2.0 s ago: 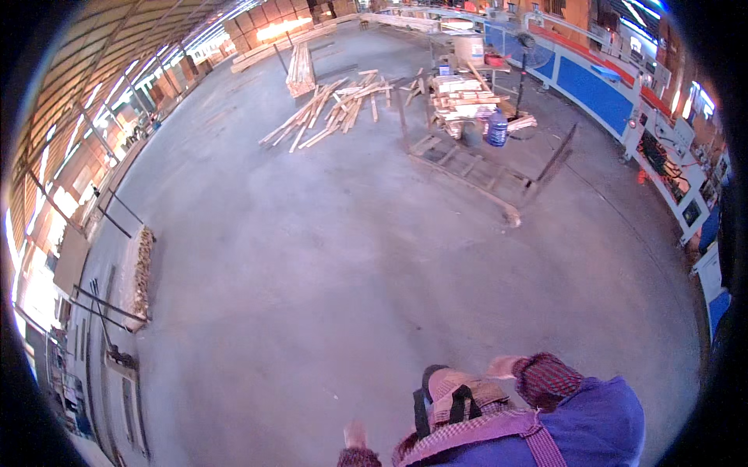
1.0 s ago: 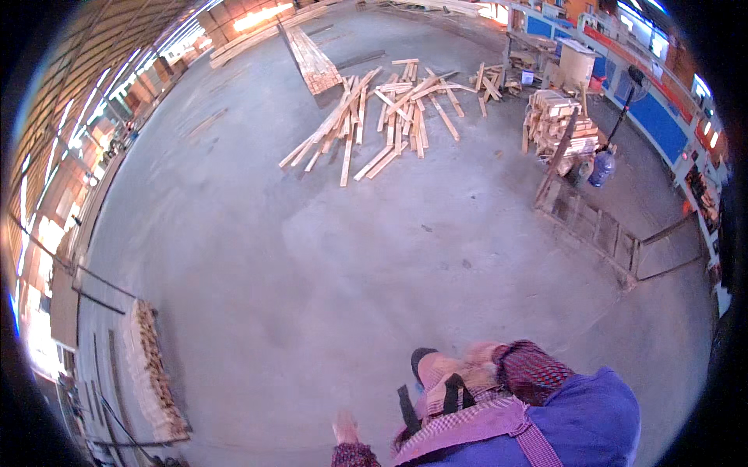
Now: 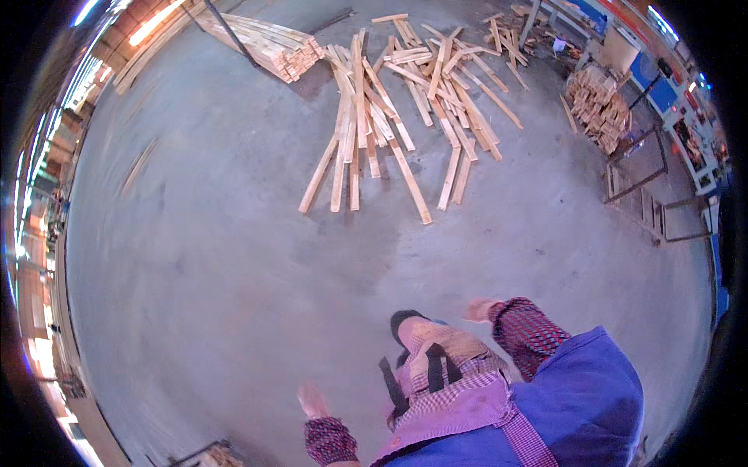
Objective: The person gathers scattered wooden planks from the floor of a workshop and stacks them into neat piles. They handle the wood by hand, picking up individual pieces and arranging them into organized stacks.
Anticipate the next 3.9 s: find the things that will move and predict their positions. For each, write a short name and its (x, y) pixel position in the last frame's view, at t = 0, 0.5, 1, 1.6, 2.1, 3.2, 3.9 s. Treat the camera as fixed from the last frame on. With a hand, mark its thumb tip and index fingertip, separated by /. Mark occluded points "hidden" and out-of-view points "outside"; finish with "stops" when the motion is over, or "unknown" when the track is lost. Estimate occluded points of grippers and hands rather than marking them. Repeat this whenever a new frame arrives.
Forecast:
bunch of three pale wooden planks: hidden (378, 87) (378, 87) (378, 87) (378, 87) (378, 82) (343, 88)
left hand: (297, 389)/(302, 381) (267, 312)/(268, 310) (206, 173)/(206, 176) (295, 94)/(299, 102) (347, 102)/(345, 106) (368, 93)/(366, 88) (339, 73)/(350, 79)
right hand: (462, 317)/(470, 314) (375, 258)/(378, 255) (313, 201)/(318, 206) (328, 135)/(331, 141) (373, 114)/(384, 112) (375, 124)/(386, 124) (326, 131)/(333, 136)

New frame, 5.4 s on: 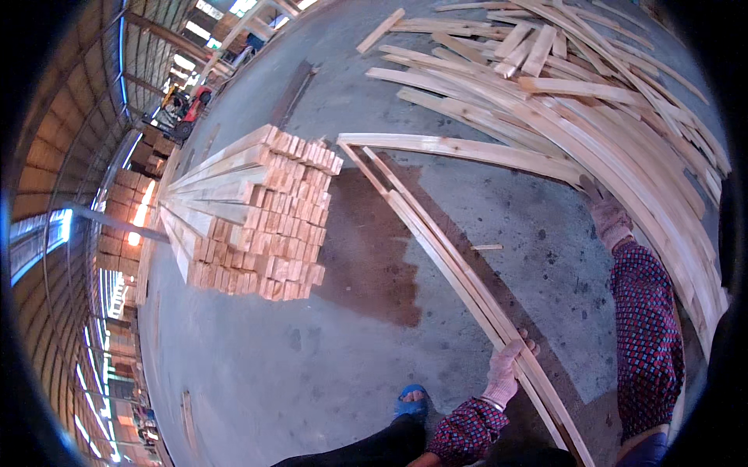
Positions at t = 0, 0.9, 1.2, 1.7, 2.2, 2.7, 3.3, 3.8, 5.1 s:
bunch of three pale wooden planks: (462, 286) (567, 353) (542, 325) (540, 353) stops
pair of long wooden planks: hidden (628, 206) (608, 176) (574, 184) (605, 224) (591, 255) (562, 321) (602, 393) (526, 329)
left hand: (517, 341)/(519, 333) (534, 375)/(555, 326) (549, 362)/(563, 332) (606, 250)/(610, 249) (625, 295)/(636, 292) (576, 210)/(583, 222) (551, 327)/(534, 343) (524, 350)/(560, 332) (539, 393)/(561, 380)
right hand: (587, 197)/(588, 176) (560, 387)/(573, 368) (659, 247)/(675, 233) (626, 287)/(636, 284) (647, 329)/(647, 322) (603, 411)/(618, 384) (609, 418)/(619, 398) (572, 424)/(602, 389) (592, 444)/(601, 432)

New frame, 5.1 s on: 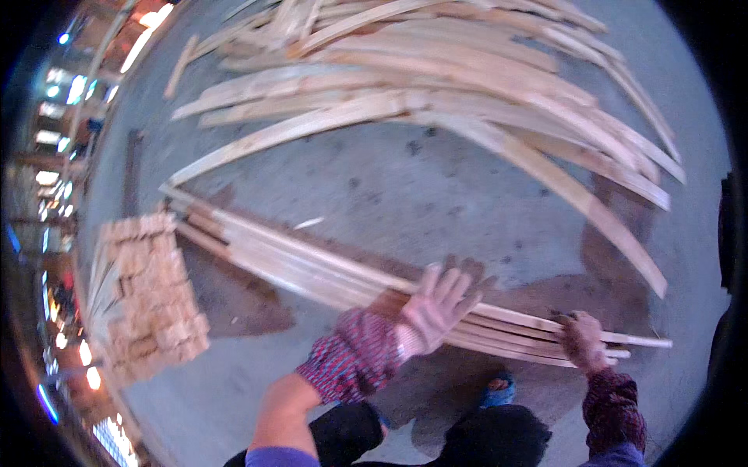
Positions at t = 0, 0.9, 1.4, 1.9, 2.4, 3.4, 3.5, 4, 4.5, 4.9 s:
pair of long wooden planks: (380, 283) (381, 280) (542, 333) stops
long pale wooden plank: hidden (466, 54) (461, 157) (414, 180) (435, 214) (536, 262) (520, 283) (522, 308) (377, 266) (365, 259)
short wide wooden plank: (286, 128) (286, 128) (286, 128) (391, 195) (423, 191) (482, 185) stops
long yellowish wooden plank: (526, 158) (526, 158) (526, 158) (526, 158) (526, 158) (526, 158) (526, 158) (526, 158) (430, 115) (429, 188)
left hand: (456, 325)/(472, 302) (457, 352)/(482, 303) (381, 175)/(403, 169) (532, 287)/(533, 277) (573, 336)/(574, 326) (385, 247)/(400, 215) (376, 264)/(393, 244) (439, 308)/(444, 283) (458, 309)/(456, 277) (470, 309)/(477, 260)
right hand: (560, 337)/(562, 322) (580, 95)/(570, 78) (608, 269)/(602, 251) (561, 280)/(556, 261) (470, 251)/(475, 219) (519, 258)/(528, 253) (510, 289)/(522, 283) (548, 319)/(556, 314) (533, 149)/(540, 124) (547, 253)/(551, 231)

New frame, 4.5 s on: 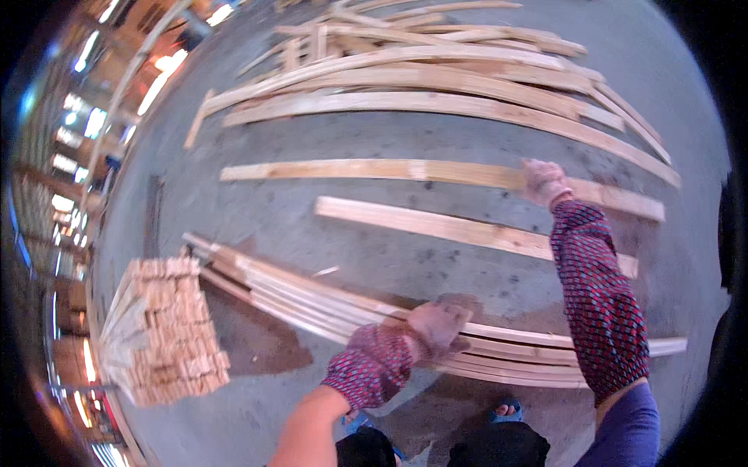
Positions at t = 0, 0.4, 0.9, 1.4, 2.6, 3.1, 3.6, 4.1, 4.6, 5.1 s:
long pale wooden plank: (392, 311) (359, 321) (377, 304) (560, 260) stops
short wide wooden plank: (473, 232) (473, 232) (473, 232) (473, 232) (473, 232) (473, 232) (473, 232) (492, 199) (477, 302) (470, 297)
long yellowish wooden plank: (432, 170) (422, 249) (409, 301) (385, 273) (389, 295) stops
narrow wooden plank: hidden hidden hidden (368, 313) (373, 318) (417, 256) (469, 271) (500, 258) (528, 250) (504, 239)
left hand: (467, 344)/(464, 315) (477, 341)/(479, 297) (451, 358)/(474, 328) (479, 322)/(494, 297) (261, 271)/(267, 280) (301, 230)/(289, 230) (433, 318)/(458, 274) (424, 297)/(445, 251) (428, 260)/(440, 221) (404, 279)/(380, 253)
right hand: (526, 190)/(532, 164) (548, 283)/(550, 262) (531, 349)/(534, 316) (539, 325)/(548, 284) (557, 357)/(556, 345) (584, 282)/(583, 270) (549, 257)/(554, 229) (528, 220)/(528, 198) (526, 326)/(531, 315) (521, 318)/(526, 311)

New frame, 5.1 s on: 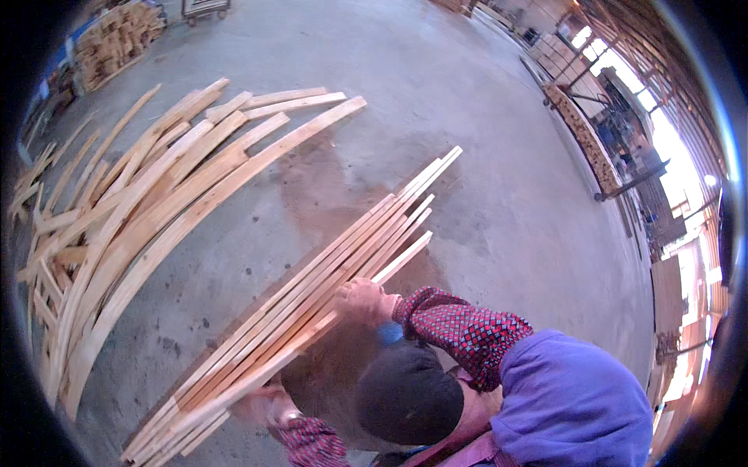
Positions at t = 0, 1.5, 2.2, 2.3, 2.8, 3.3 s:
pair of long wooden planks: (298, 301) (373, 165) (377, 170) (375, 170) (358, 228) hidden
long pale wooden plank: (292, 293) (373, 154) (377, 159) (376, 160) (355, 220) hidden
short wide wooden plank: (310, 336) (377, 292) stops
narrow wooden plank: (280, 288) (331, 273) (325, 260) (324, 257) (323, 262) hidden
left hand: (266, 380)/(235, 386) (285, 309)/(270, 297) (306, 290)/(278, 275) (317, 286)/(288, 268) (328, 288)/(301, 274) (341, 322)/(305, 282)
right hand: (347, 312)/(345, 305) (439, 164)/(442, 170) (421, 186)/(409, 189) (411, 193)/(398, 197) (427, 215)/(416, 212) (403, 214)/(395, 209)

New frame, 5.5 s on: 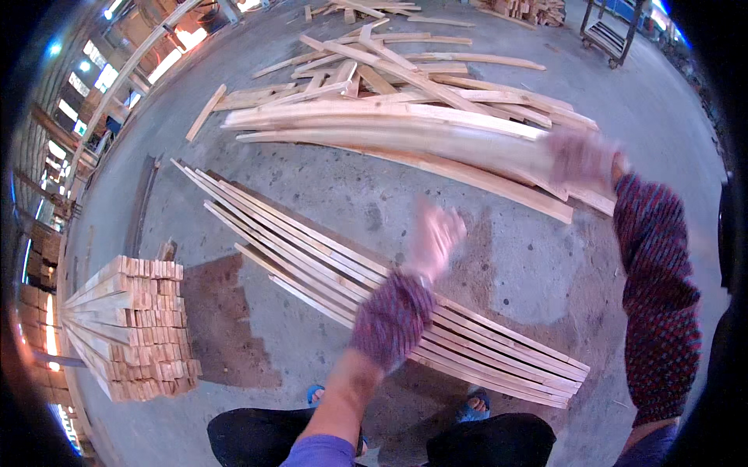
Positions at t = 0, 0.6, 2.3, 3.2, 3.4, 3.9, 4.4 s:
bunch of long light wooden planks: (427, 140) (417, 263) (460, 398) (430, 400) (417, 392) (406, 385) (356, 358)
left hand: (422, 199)/(439, 205) (408, 242)/(412, 252) (325, 325)/(319, 321) (265, 316)/(266, 302) (265, 308)/(263, 291) (283, 324)/(280, 311) (337, 329)/(311, 338)
right hand: (560, 155)/(543, 149) (557, 314)/(552, 297) (553, 424)/(561, 416) (561, 416)/(557, 412) (521, 407)/(524, 405) (521, 420)/(521, 413) (581, 367)/(596, 362)

